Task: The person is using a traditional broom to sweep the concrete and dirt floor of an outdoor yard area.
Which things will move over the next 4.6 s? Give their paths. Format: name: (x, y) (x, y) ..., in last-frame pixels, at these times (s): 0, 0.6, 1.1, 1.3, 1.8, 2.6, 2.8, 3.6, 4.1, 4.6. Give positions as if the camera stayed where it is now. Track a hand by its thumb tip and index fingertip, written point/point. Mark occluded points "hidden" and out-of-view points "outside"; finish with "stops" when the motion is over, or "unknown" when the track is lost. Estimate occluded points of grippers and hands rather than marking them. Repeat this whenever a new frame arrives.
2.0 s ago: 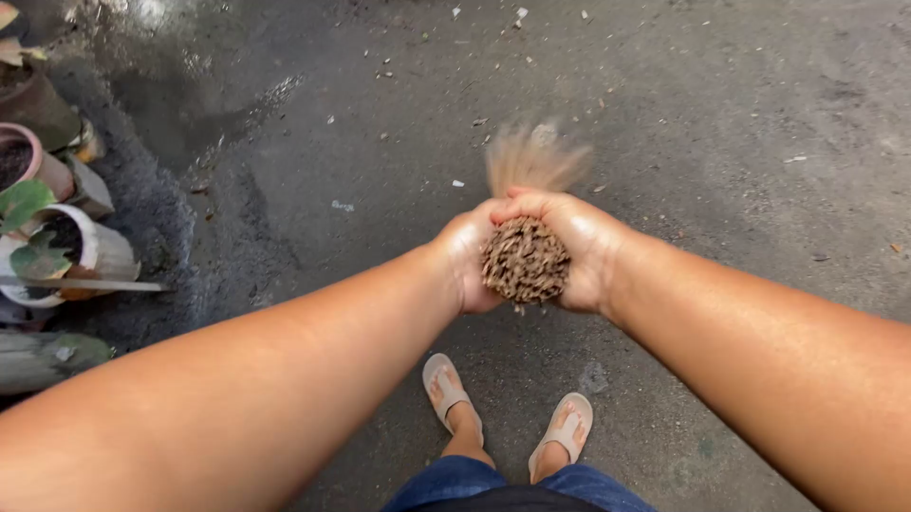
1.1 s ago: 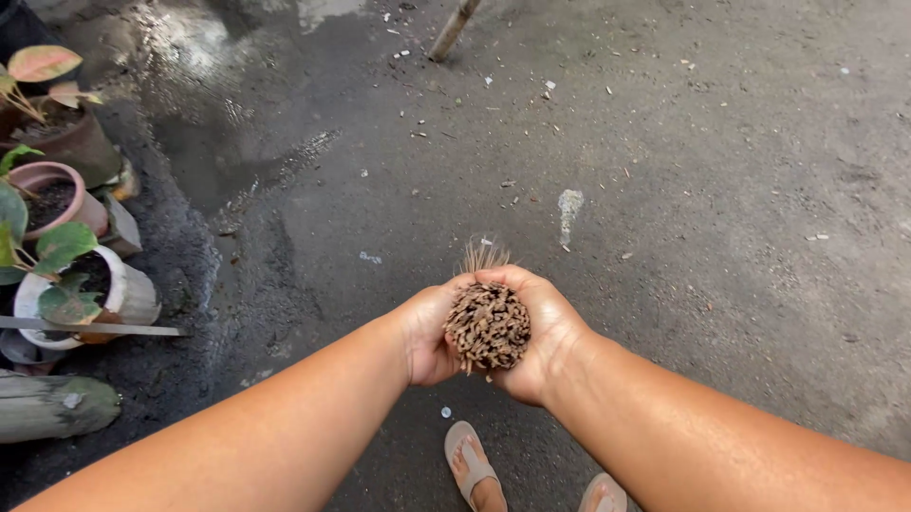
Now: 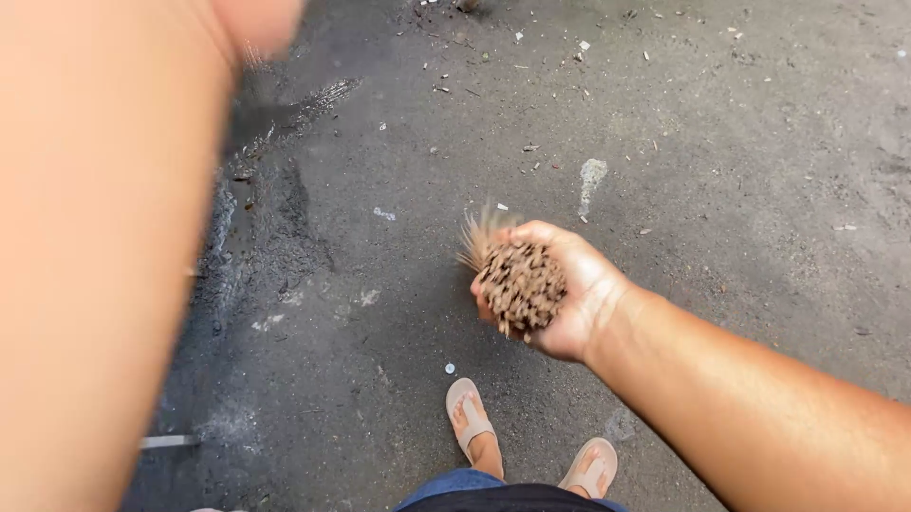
stick broom: (512, 274) (579, 257) (552, 139) (602, 84) (590, 50) outside outside outside outside outside
left hand: (379, 101)/(381, 153) (580, 231)/(604, 261) (553, 111)/(576, 132) (601, 70)/(621, 88) (592, 36)/(612, 49) outside outside outside outside outside
right hand: (511, 230)/(500, 244) (562, 222)/(563, 210) (547, 99)/(535, 116) (590, 37)/(568, 56) (592, 8)/(579, 26) outside outside outside outside outside

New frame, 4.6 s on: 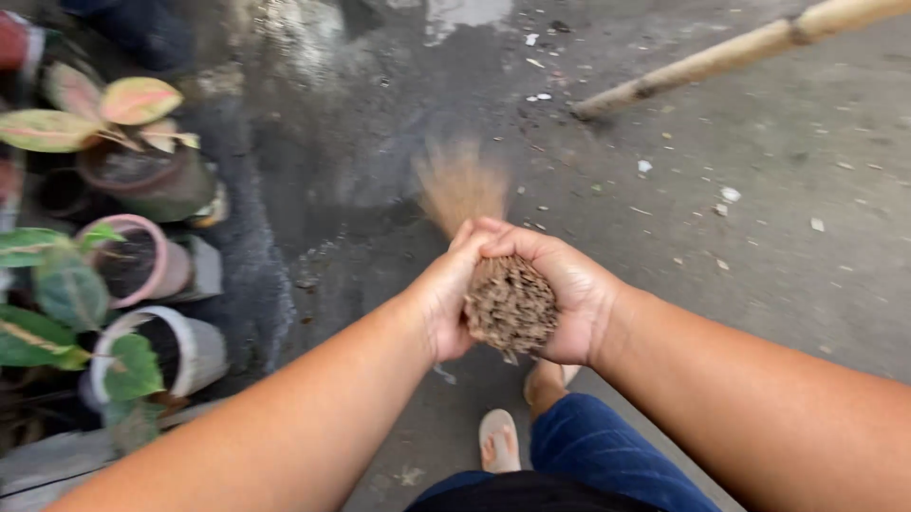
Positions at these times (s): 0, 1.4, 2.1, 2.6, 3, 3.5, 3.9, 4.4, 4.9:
stick broom: (492, 267) (544, 34) outside outside outside outside outside outside outside
left hand: (503, 228)/(519, 236) (563, 5)/(583, 39) outside outside outside outside outside outside outside
right hand: (488, 243)/(464, 221) outside outside outside outside outside outside outside outside

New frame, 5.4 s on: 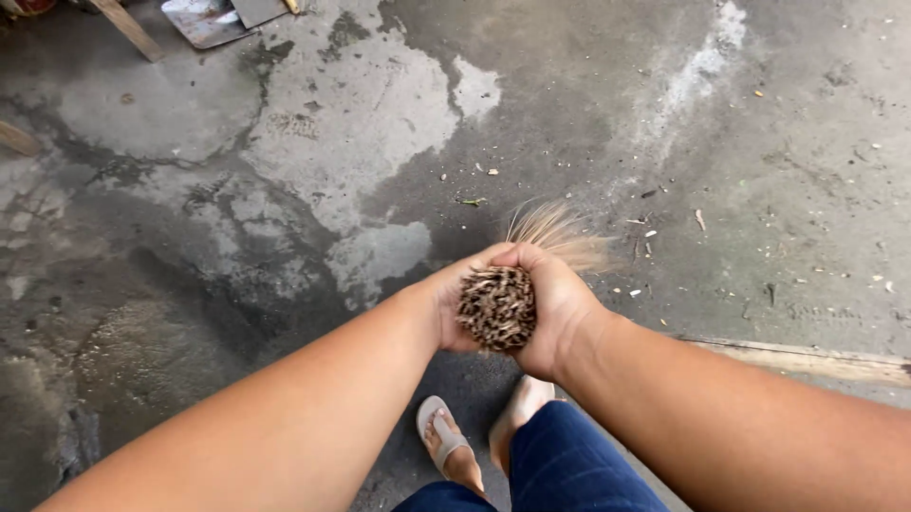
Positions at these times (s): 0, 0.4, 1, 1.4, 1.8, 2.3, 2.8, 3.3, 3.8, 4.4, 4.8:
stick broom: (512, 287) (406, 197) (450, 51) (487, 59) outside outside outside outside outside outside outside
left hand: (520, 248)/(537, 287) (410, 165)/(421, 186) (456, 27)/(481, 54) (493, 42)/(508, 68) outside outside outside outside outside outside outside
right hand: (500, 258)/(485, 265) (410, 165)/(399, 186) (445, 8)/(434, 5) (482, 19)/(471, 29) outside outside outside outside outside outside outside

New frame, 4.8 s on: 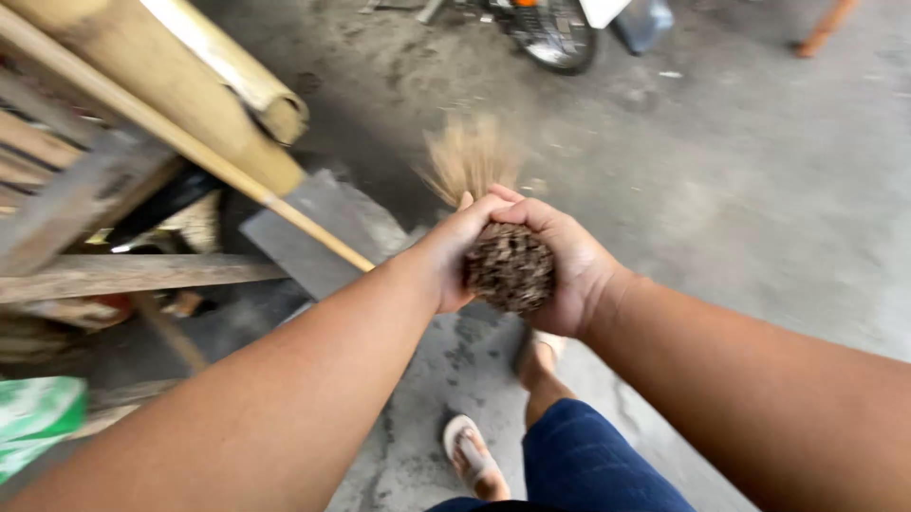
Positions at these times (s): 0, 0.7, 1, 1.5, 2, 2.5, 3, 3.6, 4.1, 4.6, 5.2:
stick broom: (498, 235) (543, 66) (534, 63) outside outside outside outside outside outside outside outside
left hand: (511, 193)/(524, 206) (549, 44)/(563, 71) (548, 43)/(565, 67) outside outside outside outside outside outside outside outside
right hand: (504, 205)/(484, 192) (540, 15)/(529, 23) (542, 28)/(531, 45) outside outside outside outside outside outside outside outside

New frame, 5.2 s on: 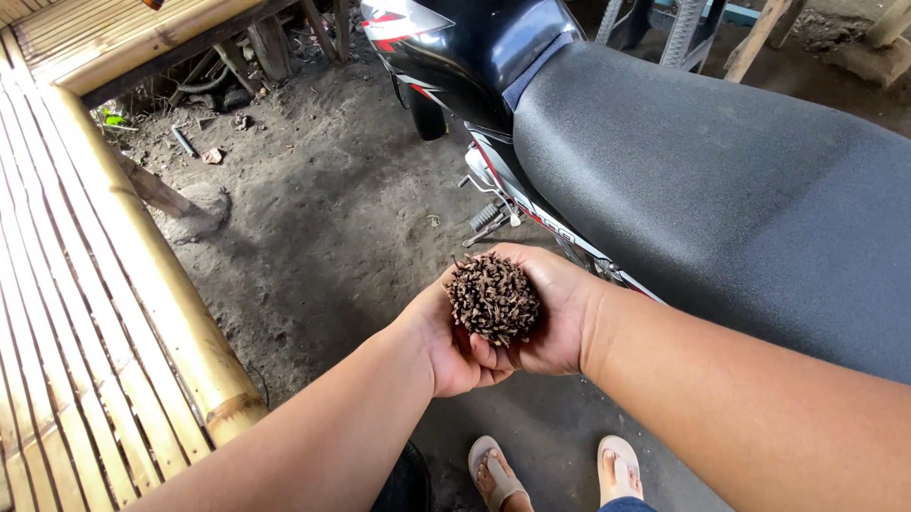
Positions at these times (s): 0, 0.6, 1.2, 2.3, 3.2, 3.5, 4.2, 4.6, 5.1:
stick broom: (491, 297) (478, 297) (479, 304) (323, 350) (225, 217) (275, 209) (132, 72) (60, 47) (30, 27)
left hand: (476, 256)/(507, 288) (461, 255)/(493, 287) (462, 259)/(492, 292) (339, 322)/(343, 329) (239, 199)/(256, 210) (286, 192)/(289, 198) (113, 57)/(156, 95) outside/(4, 55) outside
right hand: (475, 259)/(463, 281) (459, 259)/(450, 283) (460, 263)/(451, 286) (381, 255)/(379, 259) (310, 125)/(305, 134) (321, 118)/(319, 131) (105, 47)/(105, 70) (43, 17)/(39, 38) (13, 4)/(3, 14)

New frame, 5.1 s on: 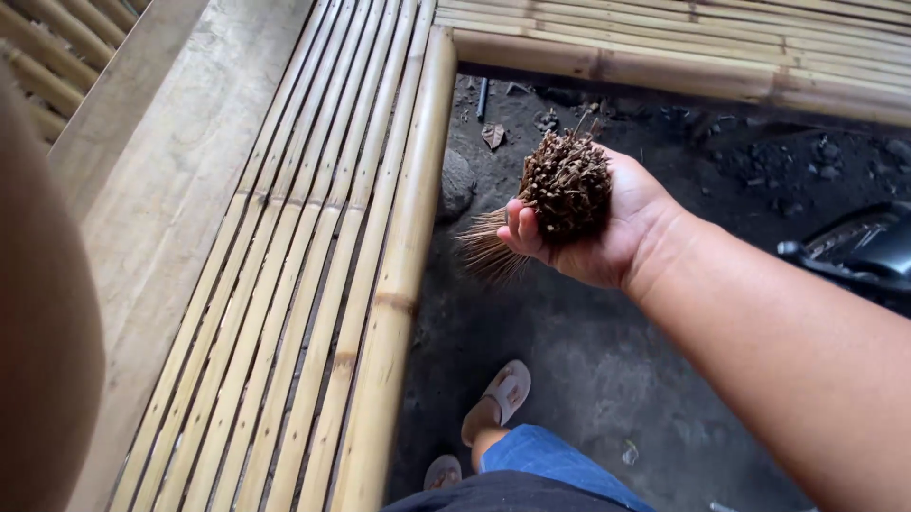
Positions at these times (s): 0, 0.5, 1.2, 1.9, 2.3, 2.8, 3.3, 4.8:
stick broom: (544, 206) (574, 136) (494, 121) (525, 96) (563, 135) (613, 126) (740, 77) (719, 176)
dry brown leaf: (492, 135) (492, 135) (492, 135) (602, 150) (654, 164) (776, 195) stops
left hand: (450, 110)/(464, 140) (583, 103)/(602, 158) (511, 122)/(507, 131) (548, 105)/(535, 113) (578, 148)/(559, 155) (630, 151)/(614, 159) (753, 91)/(735, 101) (735, 104)/(738, 124)
right hand: (555, 148)/(536, 177) (575, 92)/(549, 120) (593, 106)/(583, 124) (661, 98)/(649, 115) (669, 117)/(655, 133) (699, 143)/(686, 158) (785, 92)/(772, 101) (731, 174)/(716, 169)

